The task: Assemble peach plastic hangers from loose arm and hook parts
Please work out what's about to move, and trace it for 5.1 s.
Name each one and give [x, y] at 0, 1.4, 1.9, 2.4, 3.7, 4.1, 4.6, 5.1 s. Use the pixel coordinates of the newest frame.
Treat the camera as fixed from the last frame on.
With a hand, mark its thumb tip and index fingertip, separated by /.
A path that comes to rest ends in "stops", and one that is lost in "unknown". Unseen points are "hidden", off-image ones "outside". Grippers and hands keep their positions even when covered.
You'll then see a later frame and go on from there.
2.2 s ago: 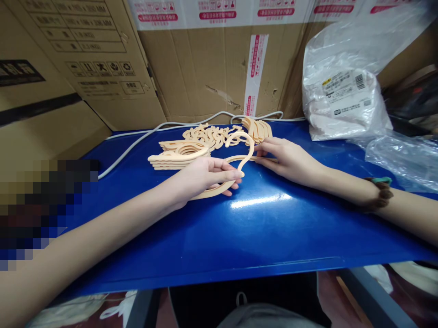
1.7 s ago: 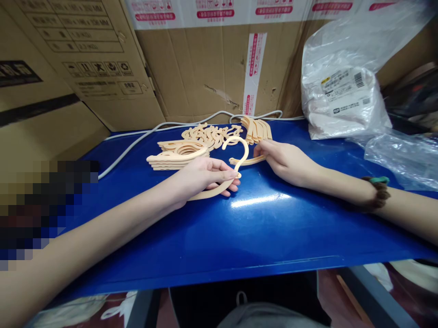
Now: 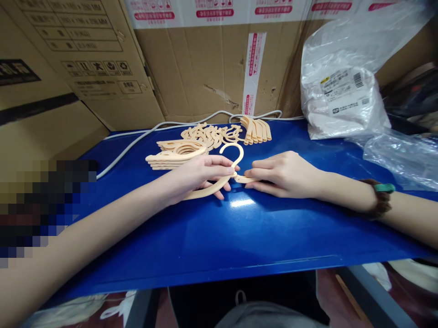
curved peach hanger arm: [260, 181] [259, 183] [259, 183] [260, 184] [262, 181] [262, 170] [261, 159] [259, 159]
left hand: [239, 173]/[240, 173] [239, 178]/[239, 179] [240, 176]/[243, 174] [239, 176]/[243, 173] [242, 177]/[243, 184] [238, 184]/[231, 183] [237, 183]/[224, 186] [238, 185]/[224, 188]
right hand: [250, 187]/[249, 182] [250, 189]/[240, 179] [250, 188]/[241, 181] [249, 188]/[241, 183] [250, 189]/[247, 185] [250, 186]/[255, 174] [246, 185]/[247, 159] [247, 187]/[236, 158]

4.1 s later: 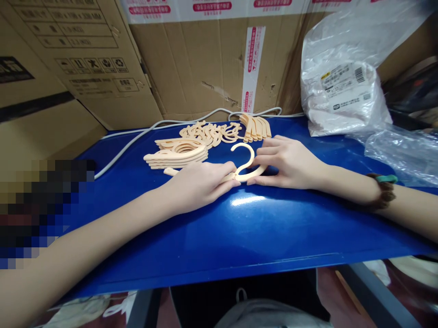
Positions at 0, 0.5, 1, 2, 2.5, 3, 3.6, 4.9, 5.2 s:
peach hanger arm with hook: [231, 177] [232, 178] [233, 178] [233, 178] [233, 176] [234, 175] [255, 176] [257, 168] [256, 168]
curved peach hanger arm: [261, 168] [260, 157] [259, 156] [260, 154] [254, 152] [251, 148] [251, 132] [248, 152] [248, 152]
left hand: [237, 182]/[230, 181] [236, 182]/[224, 184] [237, 183]/[223, 186] [237, 184]/[226, 184] [235, 181]/[227, 179] [235, 181]/[227, 178] [237, 184]/[231, 180] [229, 171]/[233, 170] [230, 171]/[233, 171]
right hand: [249, 184]/[255, 172] [245, 184]/[246, 157] [247, 185]/[236, 155] [249, 184]/[250, 170] [247, 177]/[245, 155] [248, 174]/[243, 166] [261, 152]/[257, 152] stops

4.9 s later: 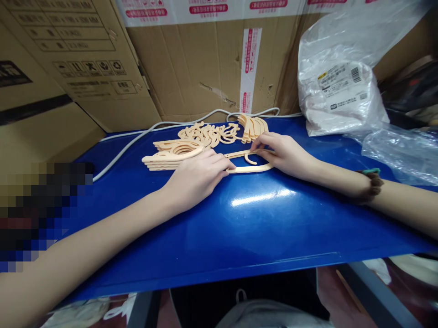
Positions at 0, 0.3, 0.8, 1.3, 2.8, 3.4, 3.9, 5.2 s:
short peach hanger end piece with clip: hidden hidden hidden hidden [191, 126] [203, 122] [259, 143] [232, 200]
left hand: [227, 172]/[231, 171] [228, 172]/[231, 172] [229, 171]/[232, 171] [227, 172]/[232, 172] [226, 172]/[232, 173] [226, 172]/[231, 172] [219, 170]/[235, 172] [227, 193]/[210, 197]
right hand: [259, 152]/[253, 154] [258, 151]/[253, 151] [215, 122]/[211, 113] [200, 131]/[202, 134] [189, 129]/[191, 130] [206, 114]/[206, 116] [252, 136]/[249, 135] [244, 175]/[239, 172]

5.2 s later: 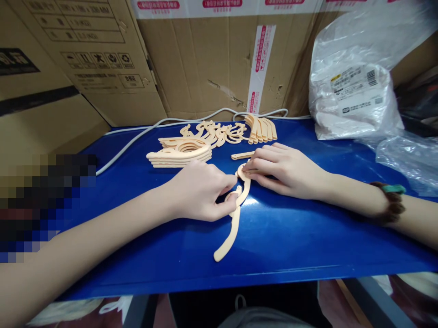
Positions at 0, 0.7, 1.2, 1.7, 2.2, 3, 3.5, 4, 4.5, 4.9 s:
peach hanger arm with hook: hidden [269, 171] [268, 172] [266, 173] [269, 174] [272, 170] [269, 165] [268, 165] [269, 160] [268, 171]
curved peach hanger arm: [254, 154] [259, 156] [258, 155] [259, 156] [268, 151] [277, 146] [280, 145] [279, 133] [280, 133] [272, 138]
short peach hanger end piece with clip: [238, 202] [226, 190] [230, 189] [234, 186] [234, 183] [235, 180] [234, 175] [232, 169] [233, 167] [229, 164]
left hand: [233, 194]/[215, 198] [226, 170]/[214, 173] [246, 182]/[233, 168] [248, 195]/[235, 176] [245, 189]/[235, 177] [244, 189]/[235, 176] [238, 181]/[235, 176] [228, 169]/[236, 166] [225, 162]/[237, 159] [237, 166]/[228, 158]
right hand: [252, 177]/[246, 174] [254, 176]/[240, 172] [253, 178]/[241, 173] [249, 180]/[247, 173] [247, 181]/[253, 169] [247, 180]/[256, 173] [253, 169]/[257, 162] [252, 167]/[251, 162] [253, 163]/[257, 161] [249, 174]/[250, 170]

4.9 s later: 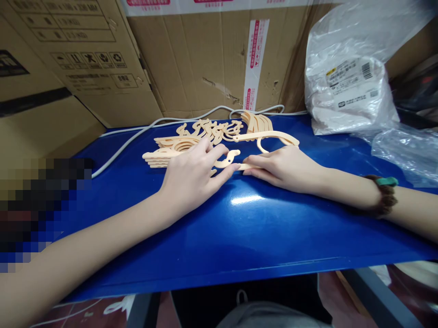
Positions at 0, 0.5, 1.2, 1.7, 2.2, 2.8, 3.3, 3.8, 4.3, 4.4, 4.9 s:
peach hanger arm with hook: [265, 168] [262, 170] [261, 177] [260, 178] [259, 175] stops
curved peach hanger arm: [267, 134] [264, 137] [261, 140] [260, 140] [261, 137] [262, 136] [262, 136] [261, 140] [263, 137] stops
short peach hanger end piece with clip: [225, 162] [222, 163] [225, 171] [225, 171] [225, 169] [224, 171] [224, 170] [223, 169] stops
left hand: [234, 164]/[224, 156] [230, 163]/[224, 158] [238, 182]/[227, 187] [237, 180]/[224, 190] [234, 174]/[223, 186] [240, 183]/[222, 185] [239, 182]/[222, 182] [236, 178]/[220, 178] [235, 182]/[219, 179] [236, 183]/[220, 180] [238, 182]/[220, 186]
right hand: [246, 171]/[247, 168] [247, 176]/[240, 169] [250, 183]/[242, 177] [250, 186]/[251, 180] [251, 183]/[245, 176] [250, 180]/[250, 174] [250, 179]/[251, 175] [248, 181]/[251, 178] [248, 179]/[258, 177] stops

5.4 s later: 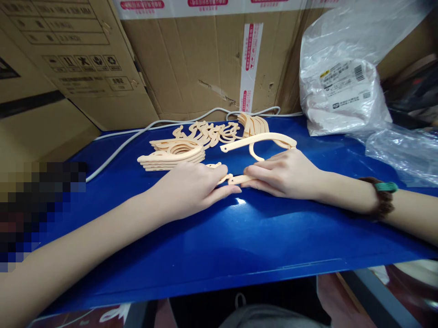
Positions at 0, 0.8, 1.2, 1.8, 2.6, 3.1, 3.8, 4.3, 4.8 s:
curved peach hanger arm: [259, 137] [257, 141] [259, 139] [259, 137] [255, 146] [251, 155] [256, 143] stops
left hand: [236, 188]/[215, 187] [232, 186]/[213, 183] [234, 186]/[216, 186] [236, 187]/[216, 185] [234, 183]/[210, 181] [233, 184]/[216, 181] [229, 183]/[213, 187] stops
right hand: [245, 185]/[253, 179] [245, 184]/[252, 180] [246, 182]/[256, 179] [247, 183]/[254, 178] [243, 185]/[249, 184] [243, 187]/[257, 190] [243, 185]/[254, 183] stops

